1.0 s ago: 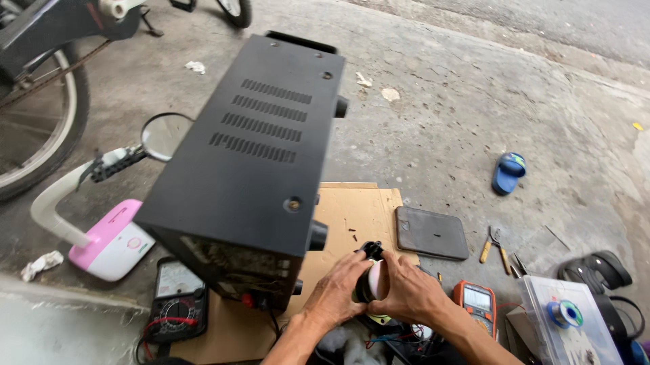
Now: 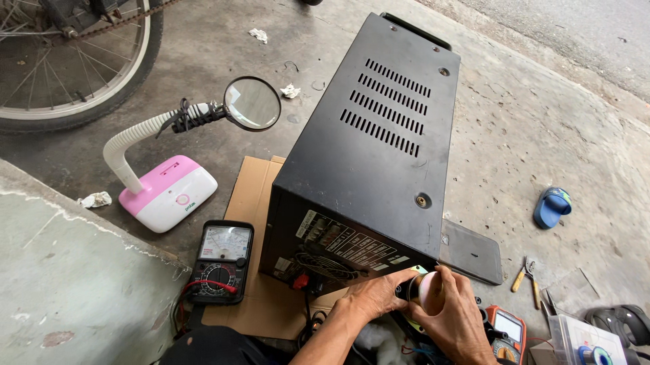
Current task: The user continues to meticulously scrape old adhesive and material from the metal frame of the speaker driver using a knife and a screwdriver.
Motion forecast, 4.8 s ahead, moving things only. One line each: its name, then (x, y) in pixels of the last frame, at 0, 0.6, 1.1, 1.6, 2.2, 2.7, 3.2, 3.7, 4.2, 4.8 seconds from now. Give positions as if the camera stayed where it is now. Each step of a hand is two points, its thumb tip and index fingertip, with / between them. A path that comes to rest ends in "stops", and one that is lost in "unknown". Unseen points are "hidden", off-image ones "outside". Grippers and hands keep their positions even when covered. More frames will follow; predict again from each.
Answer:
speaker driver with round metal magnet: (421, 290) (425, 288) (426, 287) (427, 288) (437, 296) (439, 296) (434, 294) (427, 293) (410, 291) (387, 298)
black plastic speaker housing: (420, 311) (420, 311) (420, 311) (420, 311) (420, 311) (415, 304) (416, 305) (431, 301) (431, 301) (433, 291)
left hand: (405, 306)/(415, 285) (416, 313)/(427, 266) (420, 312)/(423, 263) (416, 316)/(425, 267) (426, 322)/(423, 272) (443, 324)/(434, 261) (438, 320)/(433, 266) (431, 316)/(428, 261) (417, 310)/(404, 265) (389, 291)/(374, 294)
right hand: (408, 308)/(437, 267) (413, 307)/(434, 263) (417, 304)/(436, 264) (411, 298)/(435, 267) (465, 324)/(494, 296) (469, 301)/(462, 284) (494, 311)/(474, 297) (500, 317)/(497, 297) (480, 318)/(487, 300) (493, 310)/(469, 294)

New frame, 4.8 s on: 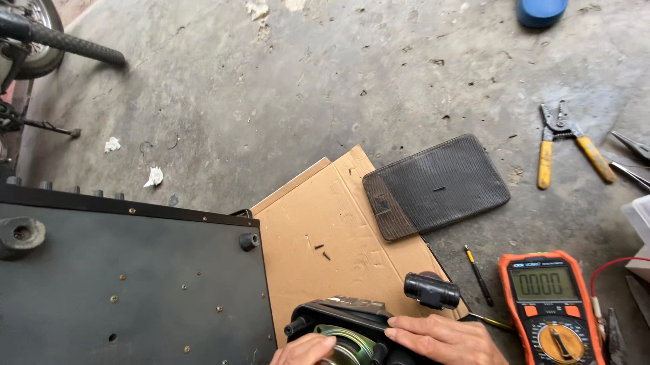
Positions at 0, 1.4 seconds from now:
speaker driver with round metal magnet: (342, 351) outside
black plastic speaker housing: (366, 333) outside
left hand: (335, 346)/(328, 353) outside/(288, 361)
right hand: (421, 358)/(388, 334) outside/(346, 336)

